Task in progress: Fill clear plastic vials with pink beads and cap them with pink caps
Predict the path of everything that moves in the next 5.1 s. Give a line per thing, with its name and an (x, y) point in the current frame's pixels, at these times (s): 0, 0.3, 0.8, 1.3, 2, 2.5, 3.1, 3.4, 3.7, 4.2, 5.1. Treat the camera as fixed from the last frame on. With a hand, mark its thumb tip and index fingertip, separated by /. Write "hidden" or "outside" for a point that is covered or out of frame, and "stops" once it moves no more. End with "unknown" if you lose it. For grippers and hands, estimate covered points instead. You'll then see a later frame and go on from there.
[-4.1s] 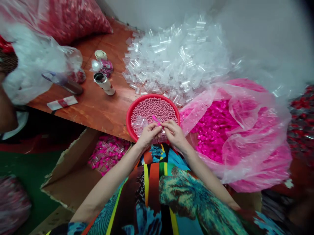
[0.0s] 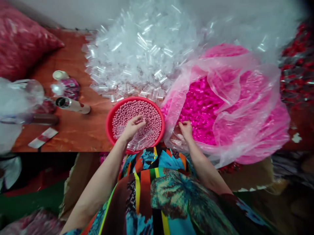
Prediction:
pink cap: hidden (183, 120) (135, 123) (134, 125) (140, 131) (141, 129) (139, 133) hidden hidden hidden hidden
clear plastic vial: (139, 122) (137, 130) (137, 135) (137, 135) (138, 139) (140, 139) (142, 140) hidden hidden hidden hidden
clear plastic vial: hidden hidden hidden hidden hidden hidden hidden hidden (138, 128) (140, 129) (146, 121)
left hand: (145, 122)/(145, 118) (139, 127)/(142, 123) (138, 129)/(143, 130) (141, 130)/(143, 129) (144, 137)/(145, 137) (140, 129)/(142, 135) (140, 137)/(139, 133) unknown
right hand: (180, 122)/(183, 122) (180, 120)/(184, 120) (141, 126)/(140, 124) (141, 128)/(138, 128) (143, 124)/(140, 128) (138, 147)/(135, 126) (141, 143)/(136, 128) (143, 131)/(141, 127) (139, 130)/(139, 123) (140, 127)/(141, 130) unknown

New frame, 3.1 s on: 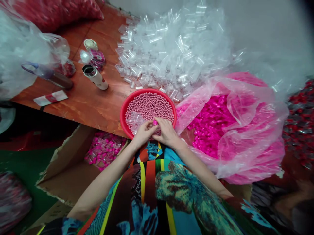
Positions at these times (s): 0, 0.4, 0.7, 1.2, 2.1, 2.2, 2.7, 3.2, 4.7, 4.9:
pink cap: hidden hidden hidden hidden hidden hidden (192, 127) (159, 115) (159, 121) (160, 122)
clear plastic vial: hidden hidden (153, 119) (157, 119) (160, 115) (159, 114) (155, 123) (154, 122) (157, 130) (157, 130)
right hand: (153, 133)/(153, 117) (155, 123)/(154, 120) (154, 121)/(155, 115) (158, 118)/(156, 121) unknown

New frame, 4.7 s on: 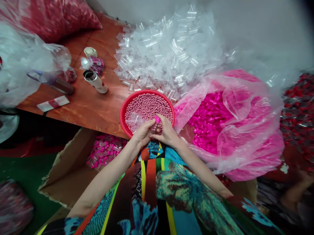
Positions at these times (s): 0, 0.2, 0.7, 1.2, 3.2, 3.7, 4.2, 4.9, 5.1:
pink cap: (158, 119) (159, 120) (148, 120) hidden hidden hidden hidden hidden hidden
clear plastic vial: hidden hidden hidden hidden hidden (150, 113) (151, 117) (151, 121) (152, 121)
left hand: (157, 119)/(158, 123) (158, 121)/(160, 122) (149, 124)/(149, 124) unknown
right hand: (151, 135)/(153, 117) (153, 131)/(154, 116) (150, 131)/(153, 118) (153, 125)/(151, 124) (183, 123)/(184, 122) (188, 125)/(191, 126) unknown

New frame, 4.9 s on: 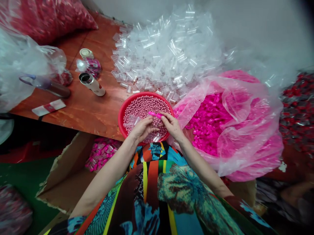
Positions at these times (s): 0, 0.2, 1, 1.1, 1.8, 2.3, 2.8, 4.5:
pink cap: (155, 115) (159, 112) (156, 114) (155, 115) (158, 116) (153, 120) (156, 115) (156, 122)
clear plastic vial: (150, 125) (151, 125) (150, 124) (150, 125) (149, 126) (149, 125) (149, 126) (155, 130)
right hand: (161, 117)/(159, 114) (161, 117)/(161, 113) (159, 119)/(158, 118) (159, 120)/(157, 120) (162, 120)/(158, 119) (158, 123)/(154, 123) (159, 120)/(157, 119) (152, 133)/(152, 119)

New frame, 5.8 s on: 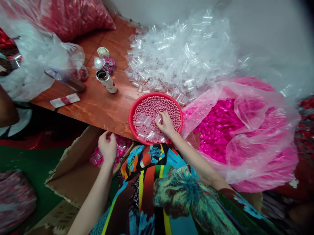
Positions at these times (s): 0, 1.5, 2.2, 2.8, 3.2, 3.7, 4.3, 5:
pink cap: hidden hidden (181, 127) (179, 126) (178, 125) (177, 124) (169, 118) (168, 121)
clear plastic vial: (159, 119) (165, 115) (164, 123) (159, 124) (160, 122) (162, 120) (159, 122) (156, 124)
left hand: (120, 129)/(121, 125) (171, 119)/(169, 113) (170, 126)/(167, 120) (166, 124)/(164, 124) (172, 117)/(169, 116) (167, 119)/(163, 116) (165, 123)/(165, 120) (160, 126)/(162, 122)
right hand: (156, 122)/(158, 114) (191, 128)/(190, 126) (186, 128)/(184, 126) (172, 130)/(171, 128) (176, 131)/(174, 129) (178, 125)/(178, 123) (170, 120)/(167, 118) (170, 124)/(166, 123)

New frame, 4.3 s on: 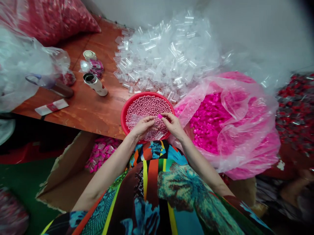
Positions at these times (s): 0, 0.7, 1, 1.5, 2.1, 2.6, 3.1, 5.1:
pink cap: (160, 116) (160, 119) (158, 118) (157, 121) (157, 121) (154, 120) (156, 123) hidden
clear plastic vial: (151, 121) (149, 124) (151, 124) (152, 126) (152, 125) (148, 123) (154, 128) hidden
right hand: (162, 118)/(159, 116) (162, 122)/(158, 122) (159, 119)/(158, 118) (159, 123)/(156, 122) (160, 123)/(159, 117) (162, 122)/(165, 118) (154, 129)/(153, 121) (157, 124)/(153, 122)

